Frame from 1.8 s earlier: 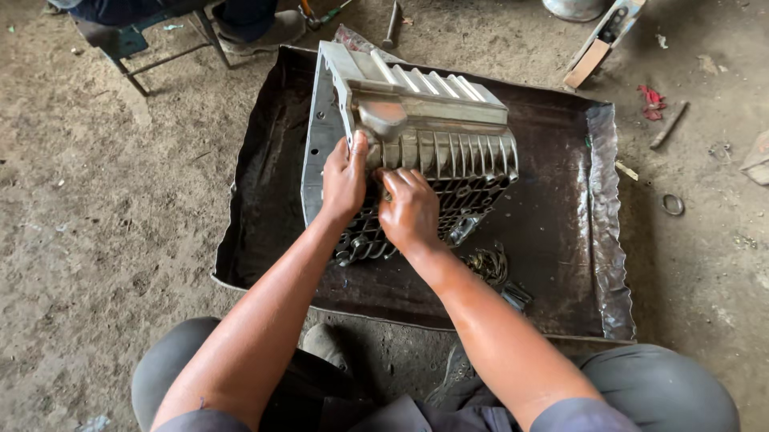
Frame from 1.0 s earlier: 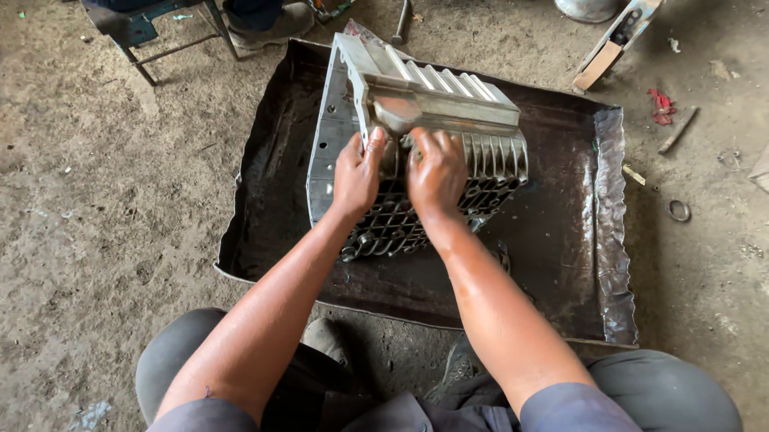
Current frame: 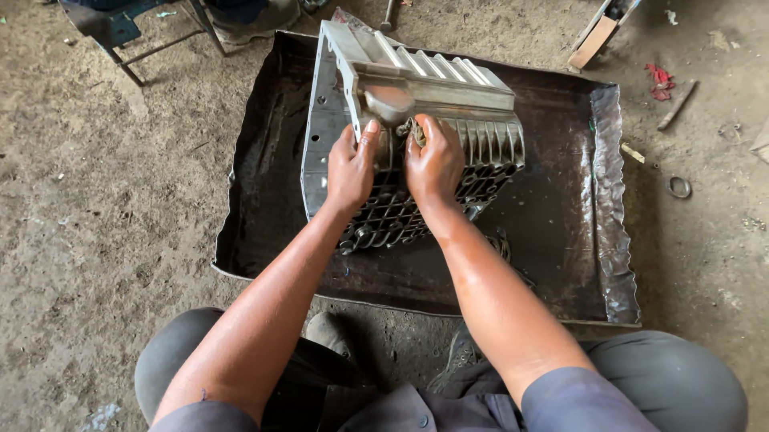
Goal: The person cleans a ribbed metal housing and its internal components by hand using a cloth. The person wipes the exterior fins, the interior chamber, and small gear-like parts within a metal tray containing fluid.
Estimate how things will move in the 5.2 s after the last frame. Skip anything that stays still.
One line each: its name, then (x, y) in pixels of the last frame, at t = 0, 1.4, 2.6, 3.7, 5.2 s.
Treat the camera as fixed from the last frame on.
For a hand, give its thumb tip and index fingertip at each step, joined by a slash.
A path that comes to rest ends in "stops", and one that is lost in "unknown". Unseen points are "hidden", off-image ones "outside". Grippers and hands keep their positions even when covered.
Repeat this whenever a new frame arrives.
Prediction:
dirty stringy cleaning rag: (415, 133) (433, 173) (426, 189) (419, 187) (438, 191)
right hand: (411, 137)/(419, 118) (428, 173)/(432, 158) (422, 181)/(426, 177) (425, 188)/(416, 182) (435, 196)/(440, 180)

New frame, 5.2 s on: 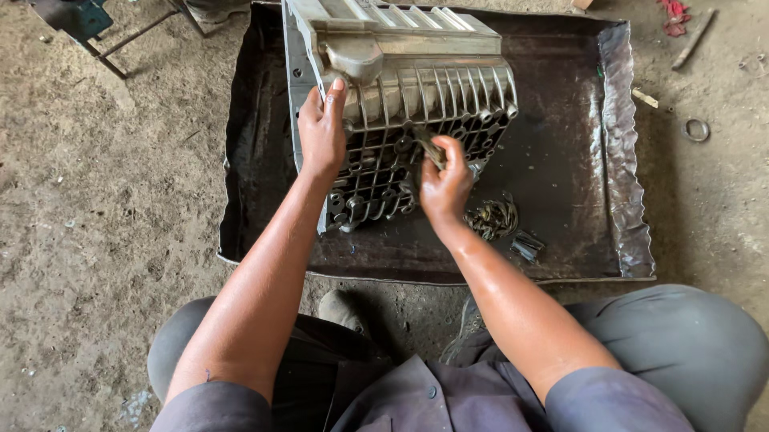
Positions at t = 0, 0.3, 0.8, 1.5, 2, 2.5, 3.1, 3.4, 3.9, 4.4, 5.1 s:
dirty stringy cleaning rag: (430, 151) (398, 171) (402, 172) (426, 158) (407, 167) (417, 177) (429, 160) (412, 152) (423, 169) (454, 158) (434, 161)
right hand: (428, 157)/(431, 139) (400, 151)/(398, 131) (415, 149)/(412, 136) (425, 157)/(430, 129) (423, 158)/(434, 134) (423, 152)/(432, 134) (445, 134)/(441, 141) (439, 134)/(433, 128) (433, 142)/(433, 131) (470, 134)/(465, 133) (446, 148)/(446, 136)

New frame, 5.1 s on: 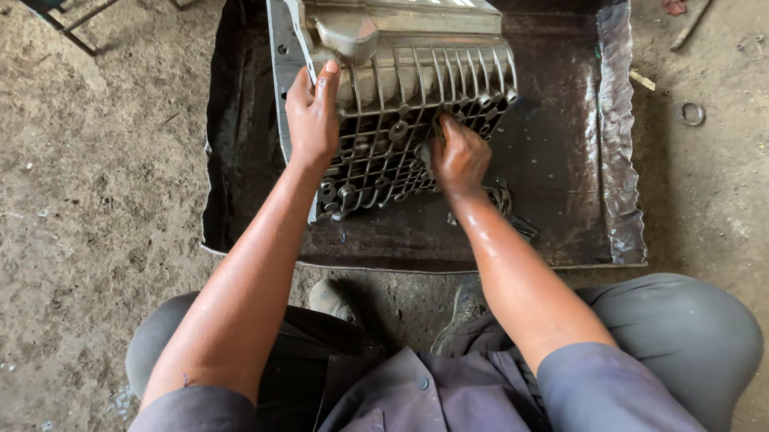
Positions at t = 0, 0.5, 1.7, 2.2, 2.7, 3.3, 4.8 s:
ribbed metal housing: (389, 94) (391, 91) (385, 95) (392, 97) (396, 109) (386, 115) (393, 122)
dirty stringy cleaning rag: (431, 148) (418, 161) hidden hidden hidden hidden hidden
left hand: (332, 65)/(336, 78) (327, 63)/(331, 81) (307, 44)/(303, 56) (310, 35)/(304, 42) (308, 37)/(305, 46) (295, 32)/(291, 48) (307, 122)/(304, 144)
right hand: (444, 134)/(444, 121) (437, 130)/(444, 110) (486, 141)/(487, 137) (463, 156)/(479, 141) (480, 165)/(487, 157) (471, 155)/(489, 152) (474, 143)/(499, 146)

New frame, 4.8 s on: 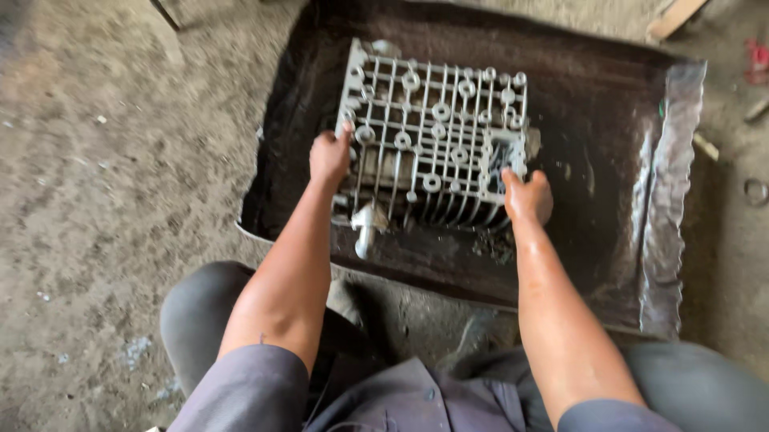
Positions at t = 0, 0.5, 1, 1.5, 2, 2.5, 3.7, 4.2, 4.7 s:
ribbed metal housing: (430, 138) (425, 139) (423, 143) (422, 142) (426, 139) (413, 132) (427, 122) (416, 124) (389, 123)
dirty stringy cleaning rag: hidden hidden hidden hidden hidden (535, 240) (562, 204) (570, 148) (373, 110)
left hand: (348, 125)/(342, 145) (350, 128)/(334, 137) (350, 136)/(333, 147) (349, 135)/(332, 148) (353, 135)/(336, 147) (338, 136)/(320, 154) (344, 129)/(327, 147) (341, 124)/(320, 131) (349, 125)/(334, 95)
right hand: (505, 171)/(530, 178) (497, 170)/(512, 179) (497, 164)/(519, 165) (499, 165)/(522, 168) (505, 159)/(522, 164) (564, 200)/(558, 208) (552, 208)/(561, 197) (580, 151)/(588, 140) (384, 91)/(383, 85)

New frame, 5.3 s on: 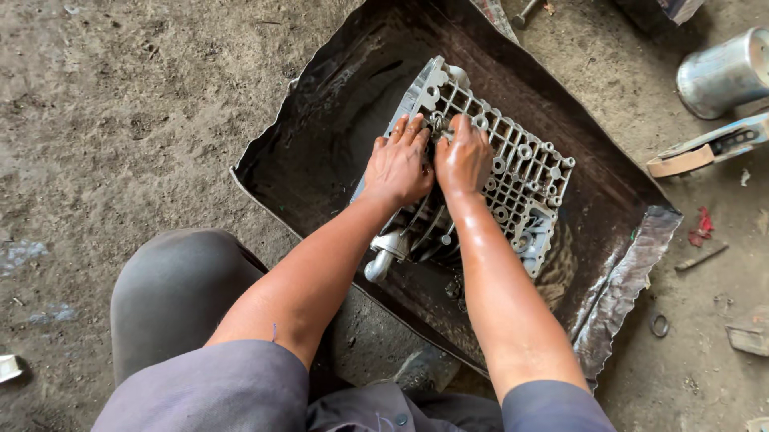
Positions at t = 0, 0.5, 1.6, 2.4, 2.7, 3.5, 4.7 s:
ribbed metal housing: (466, 172) (462, 173) (456, 173) (461, 167) (462, 167) (465, 164) (485, 193)
dirty stringy cleaning rag: (437, 134) (437, 152) (445, 172) (436, 148) (437, 160) (437, 145) (440, 198)
right hand: (445, 139)/(448, 129) (457, 162)/(444, 145) (443, 153)/(441, 138) (443, 155)/(443, 136) (446, 155)/(443, 137) (446, 156)/(441, 135) (439, 167)/(441, 137)

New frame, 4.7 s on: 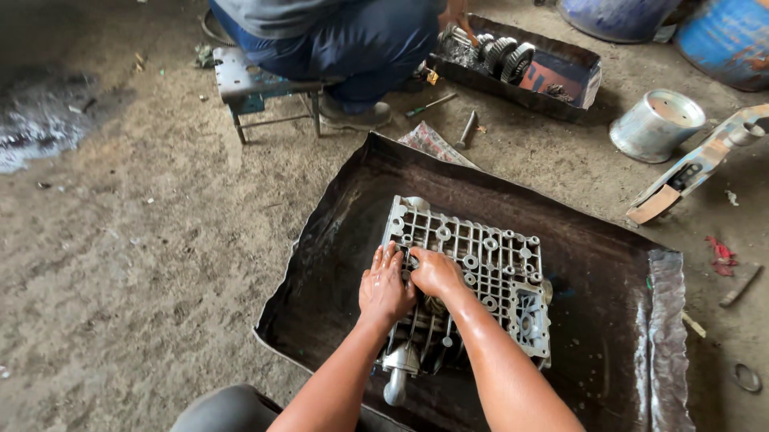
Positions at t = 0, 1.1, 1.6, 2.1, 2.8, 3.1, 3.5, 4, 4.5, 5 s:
ribbed metal housing: (464, 284) (465, 288) (467, 285) (468, 289) (467, 287) (467, 279) (460, 273) (455, 266) (448, 267) (448, 266)
dirty stringy cleaning rag: (430, 300) (438, 301) (422, 296) (439, 303) (435, 303) (417, 285) (422, 285) (428, 290) (434, 296) (440, 301)

